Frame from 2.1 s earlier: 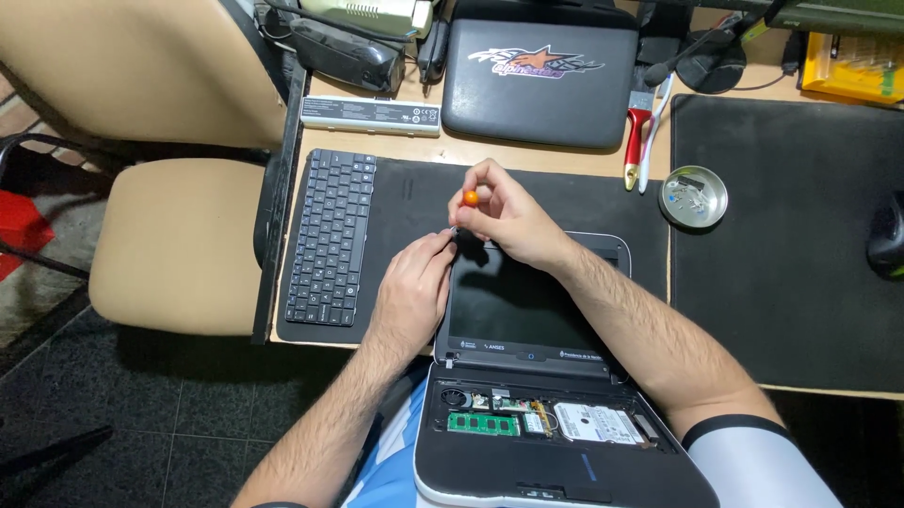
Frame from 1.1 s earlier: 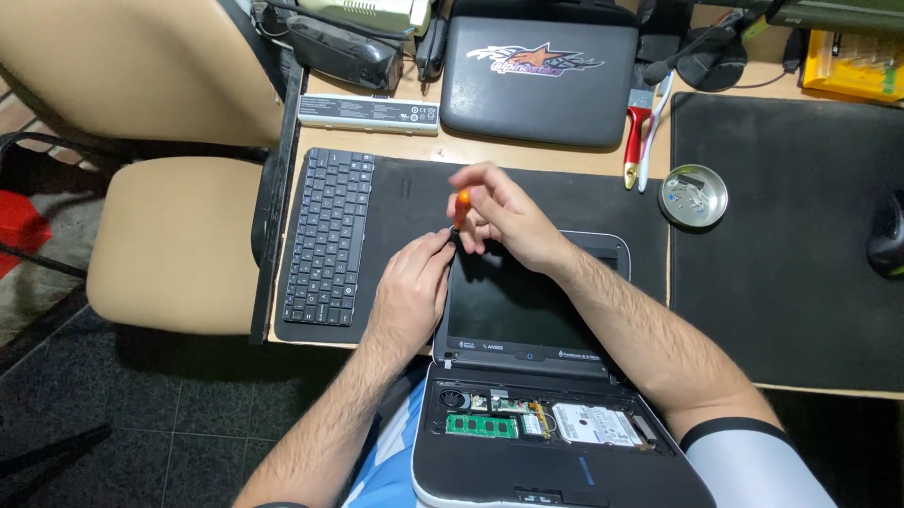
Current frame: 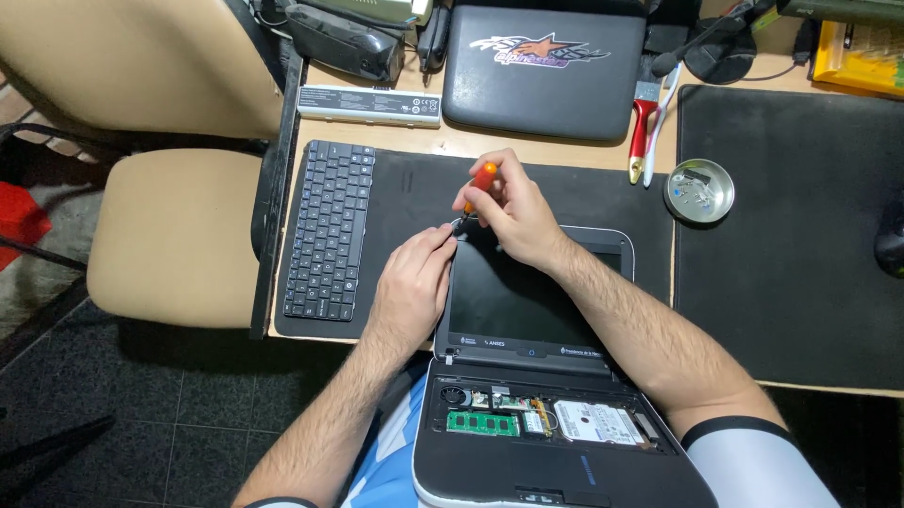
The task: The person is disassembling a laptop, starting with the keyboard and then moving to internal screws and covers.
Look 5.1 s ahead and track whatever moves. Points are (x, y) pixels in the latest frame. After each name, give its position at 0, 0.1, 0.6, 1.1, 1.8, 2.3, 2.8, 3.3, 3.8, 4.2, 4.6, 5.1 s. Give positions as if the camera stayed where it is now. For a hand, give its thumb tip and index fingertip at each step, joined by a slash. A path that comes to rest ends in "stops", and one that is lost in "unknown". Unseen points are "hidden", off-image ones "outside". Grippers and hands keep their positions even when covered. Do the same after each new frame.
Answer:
orange-handled screwdriver: (477, 188) (473, 191) (476, 189) (481, 185) (776, 178) (736, 273) (662, 359) (644, 361) (654, 376) (650, 374) stops
left hand: (446, 260)/(454, 240) (446, 260)/(455, 240) (446, 259)/(454, 240) (446, 260)/(454, 239) (447, 261)/(456, 242) (450, 266)/(460, 251) (447, 274)/(457, 260) stops
right hand: (469, 191)/(474, 176) (464, 196)/(468, 181) (466, 193)/(470, 180) (473, 186)/(477, 173) (733, 174)/(754, 173) (702, 266)/(690, 270) (624, 361)/(650, 342) (648, 369)/(634, 356) (661, 396)/(666, 375) (657, 395)/(658, 378) (657, 382)/(644, 370) (670, 381)/(641, 355)

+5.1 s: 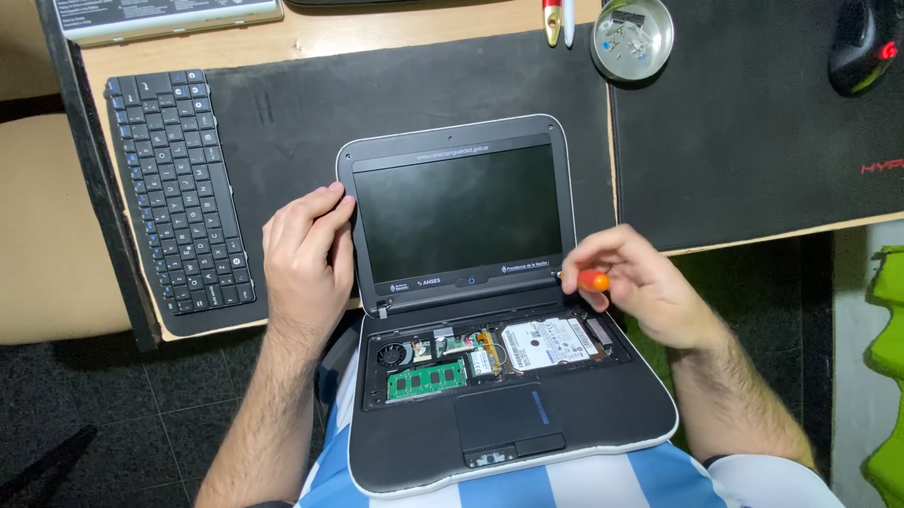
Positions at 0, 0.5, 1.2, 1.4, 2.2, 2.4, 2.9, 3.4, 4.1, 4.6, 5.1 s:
orange-handled screwdriver: (589, 281) (589, 282) (583, 269) (595, 257) (589, 260) (590, 262) (591, 280) (587, 271) (591, 256) (585, 263) (586, 292)
right hand: (613, 291)/(581, 264) (600, 288)/(578, 276) (590, 278)/(565, 257) (621, 258)/(576, 234) (615, 260)/(570, 243) (612, 266)/(570, 251) (608, 299)/(587, 255) (599, 277)/(577, 262) (589, 267)/(568, 240) (590, 270)/(564, 235) (635, 303)/(586, 273)

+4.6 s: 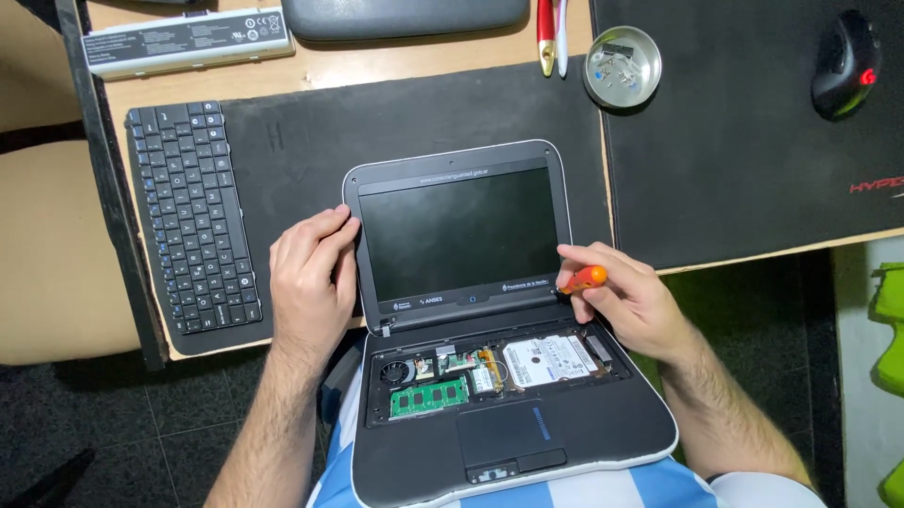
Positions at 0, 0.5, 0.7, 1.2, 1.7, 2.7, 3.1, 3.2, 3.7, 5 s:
orange-handled screwdriver: (583, 279) (584, 307) (595, 299) (592, 290) (597, 279) (596, 272) (599, 274) (599, 275) (598, 279) (590, 286)
right hand: (588, 287)/(562, 253) (632, 317)/(584, 289) (610, 311)/(580, 301) (579, 316)/(578, 275) (580, 284)/(569, 270) (581, 277)/(571, 269) (583, 278)/(574, 268) (583, 277)/(574, 268) (593, 289)/(573, 275) (577, 301)/(572, 280)

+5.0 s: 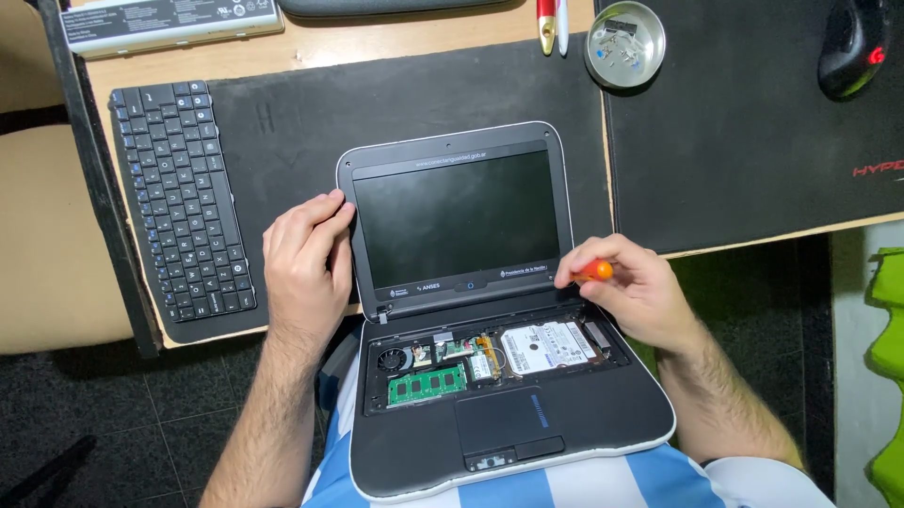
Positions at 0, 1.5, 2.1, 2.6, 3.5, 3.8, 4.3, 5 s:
orange-handled screwdriver: (590, 272) (636, 59) (390, 270) (401, 293) (370, 350) (374, 342) (363, 334) (367, 331)
right hand: (577, 288)/(573, 266) (586, 72)/(583, 81) (389, 301)/(379, 269) (401, 313)/(386, 290) (365, 367)/(358, 358) (370, 371)/(361, 349) (356, 339)/(352, 347) (359, 338)/(359, 343)

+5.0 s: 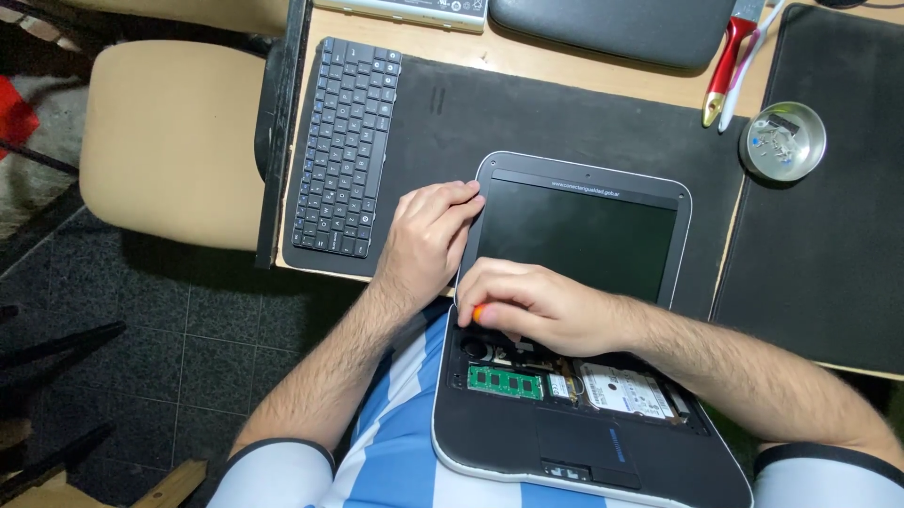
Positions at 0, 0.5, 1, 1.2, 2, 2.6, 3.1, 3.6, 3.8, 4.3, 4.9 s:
orange-handled screwdriver: (480, 312) (477, 304) (484, 310) (478, 297) (485, 293) (505, 260) (903, 131) outside (791, 166) (749, 169) (746, 162)
left hand: (469, 213)/(481, 203) (468, 215)/(482, 203) (469, 215)/(482, 204) (469, 215)/(482, 204) (469, 214)/(482, 202) (470, 215)/(483, 202) (468, 214)/(483, 200) (470, 213)/(484, 189) (479, 202)/(491, 174) (480, 190)/(493, 169) (480, 191)/(493, 170)
right hand: (475, 315)/(466, 320) (473, 315)/(458, 303) (471, 328)/(465, 302) (479, 291)/(457, 297) (485, 288)/(462, 285) (499, 266)/(486, 256) (829, 127)/(871, 124) (887, 132)/outside (763, 160)/(746, 161) (707, 165)/(740, 159) (695, 166)/(780, 125)

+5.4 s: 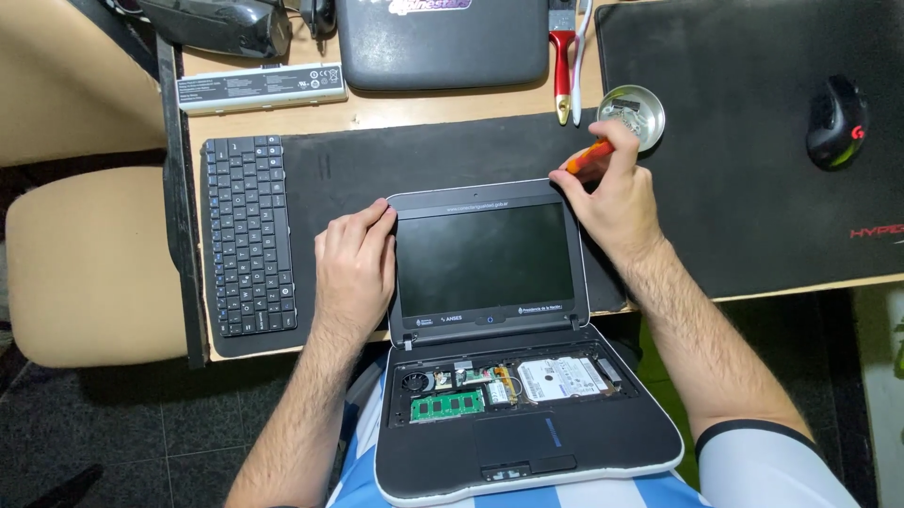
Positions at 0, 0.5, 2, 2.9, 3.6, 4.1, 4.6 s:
orange-handled screwdriver: (586, 158) (583, 143) (391, 144) (393, 175) (381, 142) (404, 124) (461, 131)
left hand: (388, 236)/(394, 215) (388, 235)/(393, 215) (372, 238)/(376, 220) (377, 236)/(381, 220) (373, 237)/(377, 215) (386, 232)/(381, 210) (410, 207)/(402, 193)
right hand: (558, 171)/(594, 129) (559, 170)/(587, 107) (383, 190)/(368, 110) (392, 198)/(379, 157) (381, 191)/(357, 118) (397, 173)/(383, 87) (441, 175)/(444, 89)

